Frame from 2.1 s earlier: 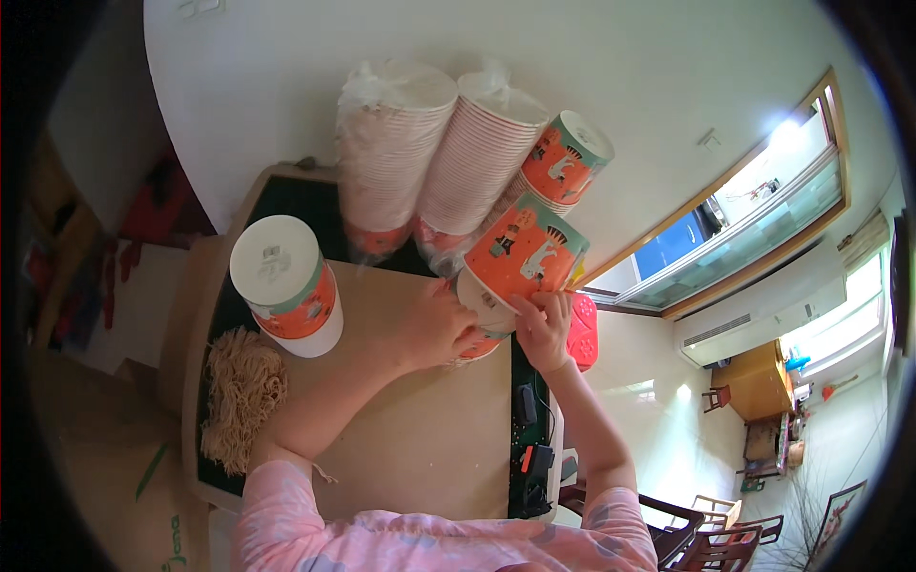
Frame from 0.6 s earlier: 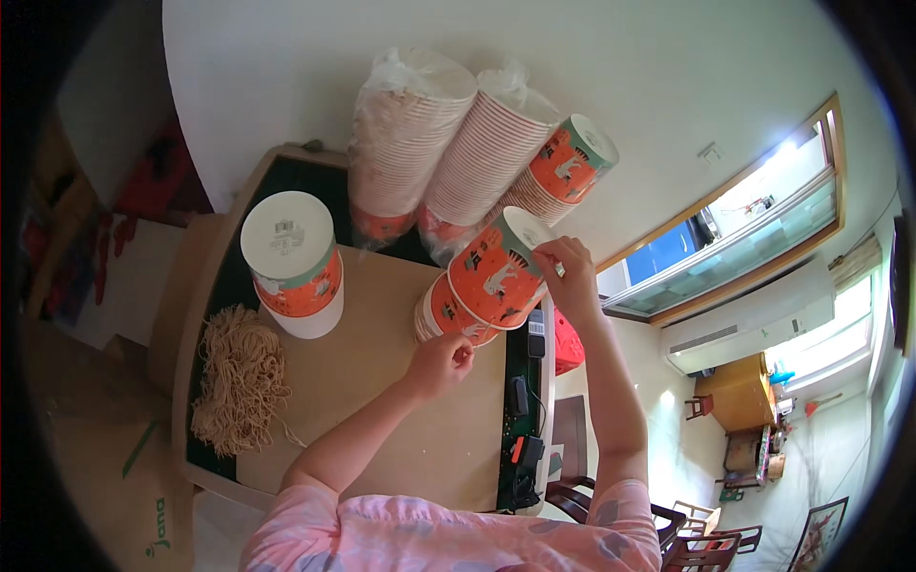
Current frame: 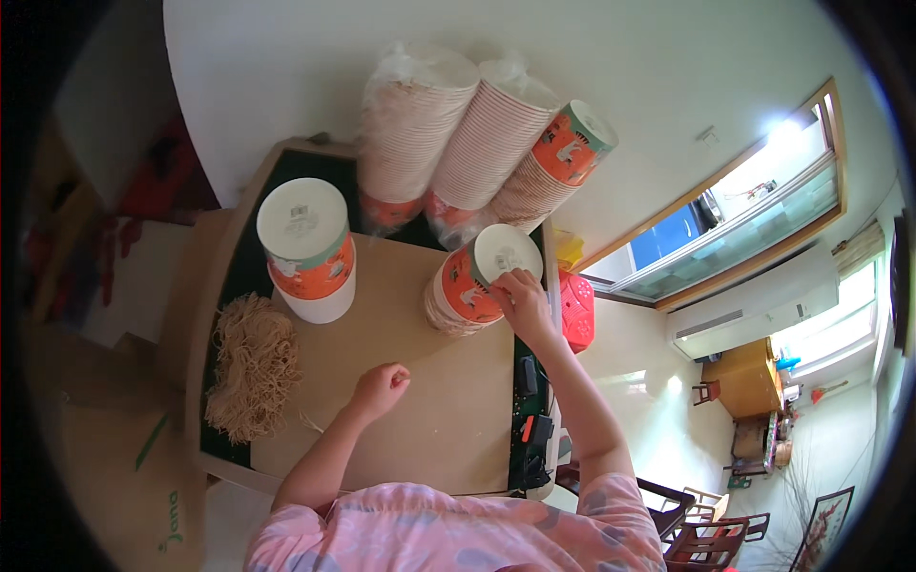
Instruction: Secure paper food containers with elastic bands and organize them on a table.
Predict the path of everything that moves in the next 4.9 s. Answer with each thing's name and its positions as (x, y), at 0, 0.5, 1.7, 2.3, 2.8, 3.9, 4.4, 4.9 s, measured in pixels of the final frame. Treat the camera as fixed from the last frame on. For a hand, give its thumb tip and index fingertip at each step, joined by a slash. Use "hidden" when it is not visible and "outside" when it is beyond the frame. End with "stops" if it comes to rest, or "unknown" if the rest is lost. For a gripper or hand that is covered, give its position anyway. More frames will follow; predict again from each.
orange and green paper bucket: (306, 237) (306, 237) (336, 339) (393, 404) stops
piece of tan string: (311, 423) (311, 423) (311, 423) (298, 436) (288, 446) (308, 471) (418, 478) (425, 473)
left hand: (406, 382)/(403, 376) (278, 292)/(275, 289) (275, 283)/(275, 276) (302, 417)/(298, 418) (281, 434)/(280, 431) (263, 419)/(245, 403) (364, 495)/(372, 492) (365, 484)/(366, 478)
right hand: (497, 293)/(500, 289) (378, 275)/(377, 267) (406, 302)/(394, 287) (429, 443)/(422, 441) (414, 465)/(407, 456) (348, 479)/(353, 492) (476, 457)/(470, 458) (478, 461)/(477, 453)

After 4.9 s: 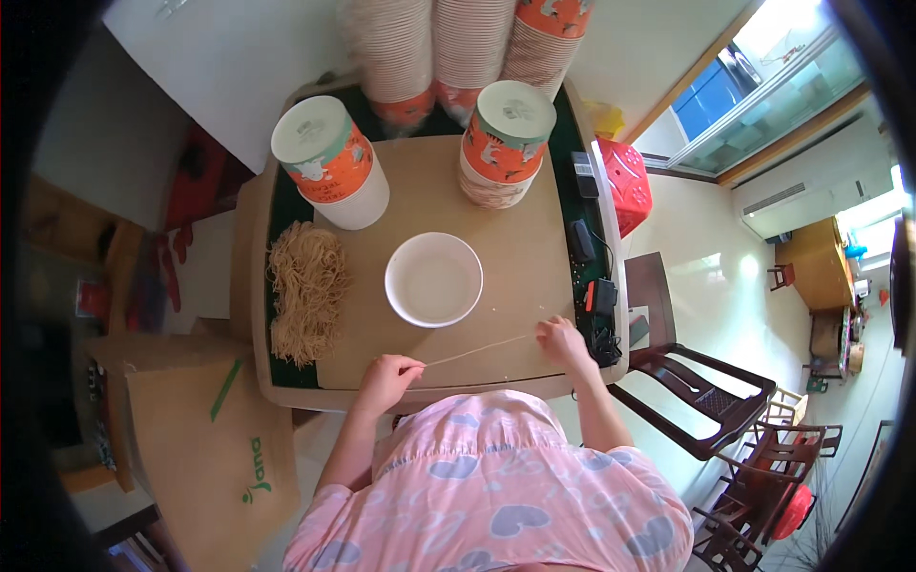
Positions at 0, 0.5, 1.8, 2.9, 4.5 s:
piece of tan string: (479, 349) (443, 373) (416, 364) (436, 358) hidden
left hand: (420, 370)/(422, 366) (372, 390)/(380, 386) (384, 390)/(392, 384) (401, 384)/(409, 378) (452, 359)/(451, 359)
right hand: (541, 336)/(539, 328) (507, 380)/(500, 374) (474, 355)/(467, 331) (507, 318)/(517, 292) (460, 349)/(456, 330)

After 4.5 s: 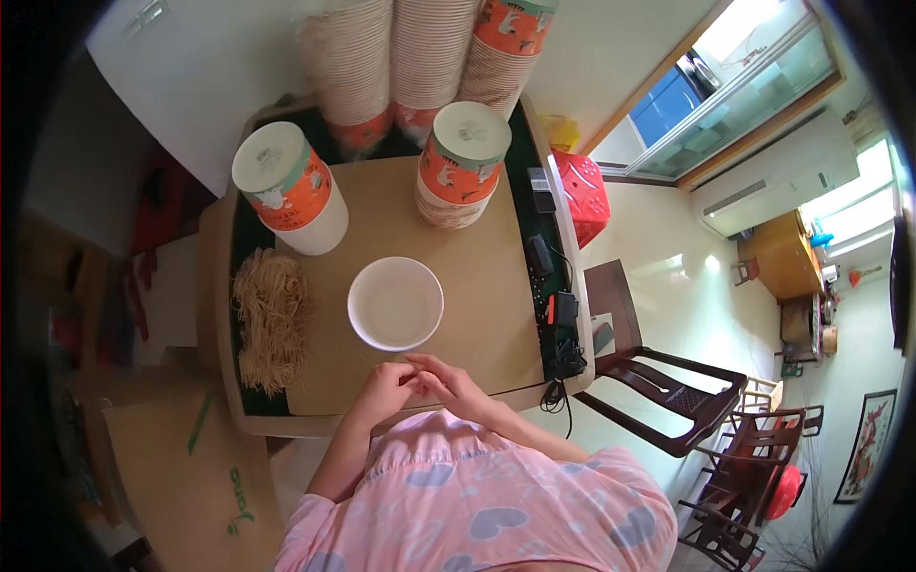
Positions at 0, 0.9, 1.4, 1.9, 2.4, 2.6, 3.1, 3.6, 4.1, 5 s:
piece of tan string: hidden (430, 367) (429, 362) (441, 368) (418, 370) (418, 371) (420, 370) (426, 368) (426, 345) (426, 323)
left hand: (421, 379)/(420, 380) (425, 369)/(426, 367) (421, 354)/(420, 355) (426, 328)/(426, 317) (403, 323)/(407, 310) (403, 323)/(408, 308) (410, 323)/(415, 307) (425, 318)/(425, 314) (425, 323)/(424, 322) (410, 312)/(413, 304)
right hand: (428, 370)/(422, 350) (442, 363)/(441, 364) (436, 358)/(439, 359) (452, 331)/(454, 334) (423, 322)/(425, 318) (423, 320)/(426, 316) (424, 318)/(427, 313) (435, 321)/(438, 319) (437, 324)/(433, 304) (436, 325)/(435, 312)

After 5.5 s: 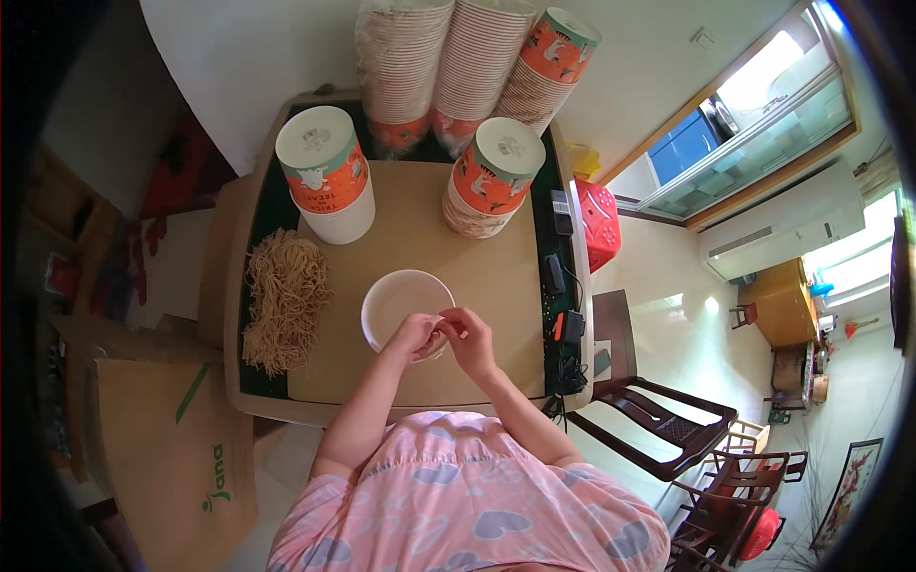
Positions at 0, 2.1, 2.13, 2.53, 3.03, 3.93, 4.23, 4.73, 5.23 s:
orange and green paper bucket: (408, 313) (408, 328) (410, 326) (417, 330) (408, 333) stops
piece of tan string: (441, 337) (449, 346) (449, 346) (459, 345) (461, 345) (447, 342) stops
left hand: (440, 316)/(442, 328) (452, 329)/(447, 333) (454, 329)/(450, 334) (457, 338)/(457, 341) (457, 353)/(457, 351) (445, 344)/(441, 343) stops
right hand: (445, 323)/(445, 316) (455, 342)/(458, 338) (456, 343)/(458, 340) (467, 343)/(468, 342) (463, 340)/(461, 343) (452, 344)/(452, 342) stops

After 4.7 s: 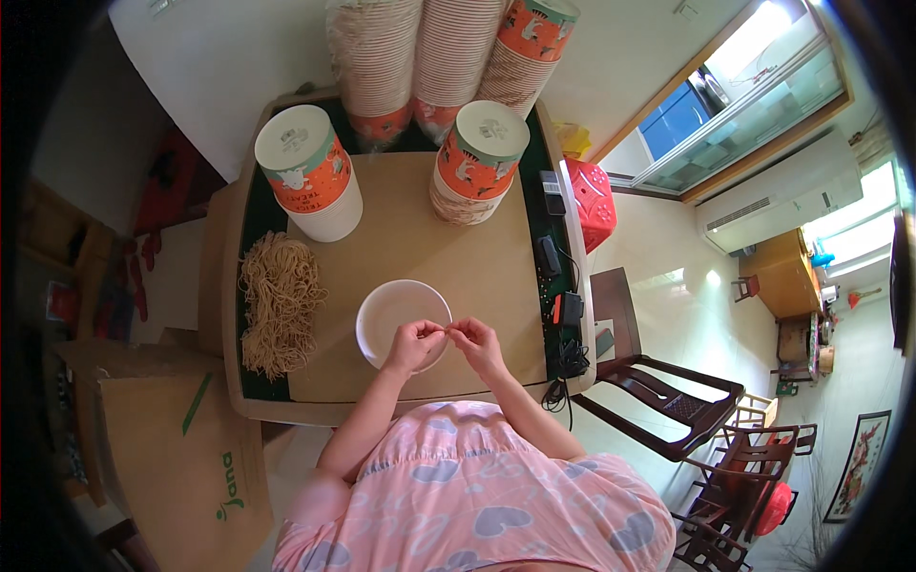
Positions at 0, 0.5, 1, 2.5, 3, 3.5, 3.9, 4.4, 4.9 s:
piece of tan string: (447, 332) (445, 331) (443, 331) (441, 334) (438, 334) (441, 333) (429, 333) stops
left hand: (441, 333)/(442, 332) (442, 331)/(440, 329) (437, 331)/(438, 331) (436, 333)/(434, 333) (432, 331)/(431, 330) (436, 332)/(437, 331) (430, 331)/(429, 321) stops

